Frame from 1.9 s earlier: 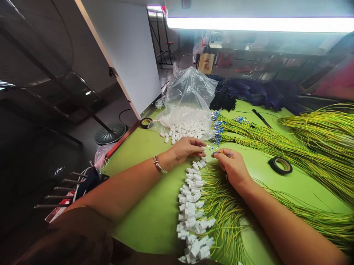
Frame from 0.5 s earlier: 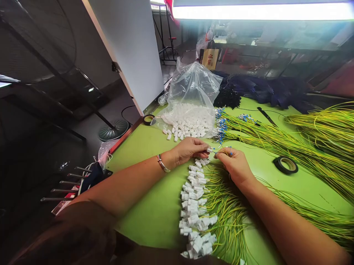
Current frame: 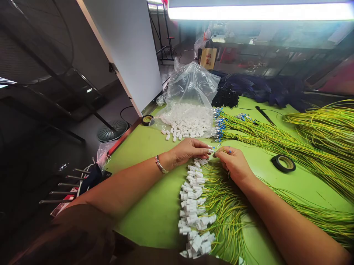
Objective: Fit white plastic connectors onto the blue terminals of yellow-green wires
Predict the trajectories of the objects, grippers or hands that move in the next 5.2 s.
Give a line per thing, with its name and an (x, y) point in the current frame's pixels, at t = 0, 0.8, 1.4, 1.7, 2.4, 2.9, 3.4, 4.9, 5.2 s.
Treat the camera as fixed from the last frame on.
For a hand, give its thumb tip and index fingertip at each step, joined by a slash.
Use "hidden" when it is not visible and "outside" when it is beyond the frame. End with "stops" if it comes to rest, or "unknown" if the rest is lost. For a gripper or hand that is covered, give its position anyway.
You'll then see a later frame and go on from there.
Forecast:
white plastic connector: (211, 151) (211, 155) (205, 158) (202, 160) (202, 160) (202, 160) (202, 160) hidden hidden
left hand: (213, 151)/(212, 150) (213, 153)/(212, 152) (209, 170)/(214, 175) (187, 136)/(189, 136) (206, 144)/(202, 143) (208, 148)/(206, 144) (208, 149)/(206, 145) (211, 151)/(207, 151) (211, 152)/(205, 149)
right hand: (215, 153)/(220, 158) (215, 157)/(217, 162) (216, 147)/(217, 151) (218, 144)/(217, 153) (216, 148)/(215, 157) (214, 152)/(213, 162) (215, 152)/(215, 163) (211, 152)/(212, 161) (211, 152)/(216, 164)

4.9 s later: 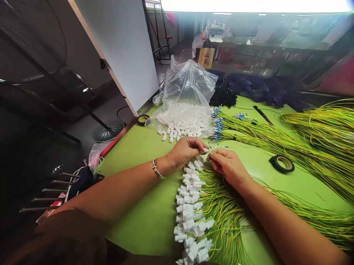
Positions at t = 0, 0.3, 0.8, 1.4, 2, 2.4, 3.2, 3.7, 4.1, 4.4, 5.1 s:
small bunch of blue-tipped wires: (213, 149) (213, 149) (212, 150) (216, 145) (210, 151) (211, 152) (210, 158) (211, 158) (210, 158) (210, 157) (216, 148)
white plastic connector: hidden hidden hidden hidden hidden (200, 146) (202, 156) (203, 156) (203, 156) (203, 157) (195, 164)
left hand: (209, 153)/(204, 152) (208, 153)/(203, 151) (206, 152)/(201, 150) (203, 170)/(207, 174) (183, 140)/(186, 141) (201, 146)/(201, 144) (208, 152)/(202, 153) (208, 152)/(202, 153) (208, 153)/(202, 153) (209, 154)/(203, 154) (197, 159)/(197, 160)
right hand: (209, 153)/(210, 163) (208, 154)/(214, 166) (209, 153)/(209, 160) (218, 147)/(214, 149) (208, 155)/(207, 156) (209, 155)/(208, 158) (207, 158)/(206, 162) (209, 158)/(207, 165) (207, 157)/(207, 165) (207, 158)/(207, 165) (216, 148)/(215, 153)

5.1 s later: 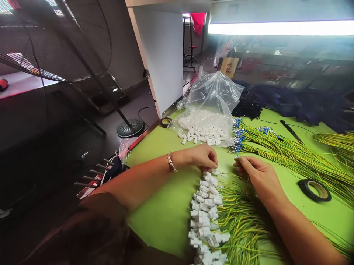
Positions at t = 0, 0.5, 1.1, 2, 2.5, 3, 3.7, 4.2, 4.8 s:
small bunch of blue-tipped wires: (237, 158) (239, 162) (236, 160) (230, 167) stops
white plastic connector: hidden hidden hidden (222, 159) (225, 165) (221, 156) (224, 165) (225, 167) (225, 168)
left hand: (216, 167)/(216, 168) (198, 143)/(200, 144) (204, 144)/(204, 143) (223, 156)/(223, 158) (230, 164)/(230, 162) (226, 154)/(223, 155) (229, 163)/(226, 161) stops
right hand: (238, 159)/(235, 164) (233, 168)/(231, 167) (231, 163)/(229, 164) (231, 169)/(229, 172) (228, 169)/(226, 172) (232, 167)/(228, 168) (231, 169)/(228, 171) stops

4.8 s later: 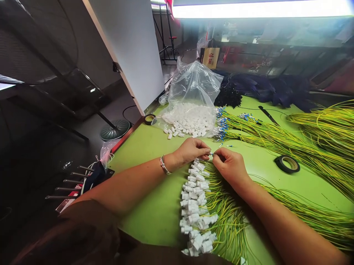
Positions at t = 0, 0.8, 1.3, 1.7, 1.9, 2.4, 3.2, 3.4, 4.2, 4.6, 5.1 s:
yellow-green wire bundle with white connectors: (215, 206) (215, 206) (215, 206) (215, 206) (215, 206) (224, 209) (217, 216) (212, 209) (239, 237) (245, 249) (220, 212)
white plastic connector: (210, 157) (211, 157) (212, 156) (213, 157) (201, 158) hidden hidden hidden hidden hidden hidden
left hand: (215, 152)/(211, 153) (216, 152)/(211, 153) (216, 152)/(211, 150) (216, 154)/(212, 152) (208, 153)/(207, 151) (266, 201)/(239, 177) (240, 213)/(246, 203) (253, 217)/(248, 200) outside/(315, 254) outside (269, 258)/(264, 240)
right hand: (216, 157)/(215, 161) (216, 157)/(215, 161) (217, 155)/(216, 159) (216, 155)/(215, 160) (249, 140)/(242, 136) outside (308, 253)/(309, 210) (287, 224)/(283, 194) outside/(346, 228) outside (330, 243)/(324, 237)

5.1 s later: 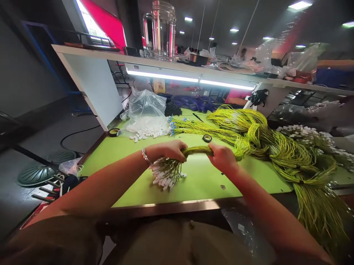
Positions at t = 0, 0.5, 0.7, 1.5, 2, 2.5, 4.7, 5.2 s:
black tape roll: (207, 138) (207, 138) (207, 138) (185, 155) (183, 156) (185, 134) (176, 145) hidden
yellow-green wire bundle with white connectors: (171, 162) (168, 149) (166, 163) (164, 160) (163, 162) (166, 153) hidden hidden
left hand: (186, 161)/(186, 158) (186, 149)/(185, 148) (182, 156)/(180, 157) (178, 149)/(177, 151) (176, 151)/(177, 152) (179, 146)/(181, 150) unknown
right hand: (207, 152)/(207, 152) (205, 148)/(207, 149) (203, 148)/(202, 149) (184, 153)/(185, 159) (182, 155)/(184, 160) (184, 133)/(185, 135) (178, 149)/(186, 153) unknown

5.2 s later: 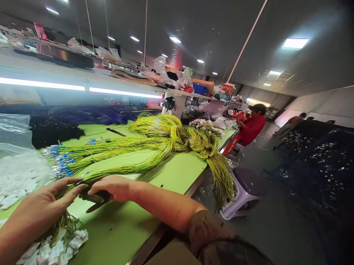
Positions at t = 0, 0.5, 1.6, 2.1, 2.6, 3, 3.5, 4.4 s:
yellow-green wire bundle with white connectors: hidden (28, 238) (208, 107) (204, 131) hidden hidden hidden hidden
tied yellow-green wire bundle with blue terminals: hidden hidden (87, 161) (87, 161) (87, 161) (88, 161) (82, 175) (85, 172)

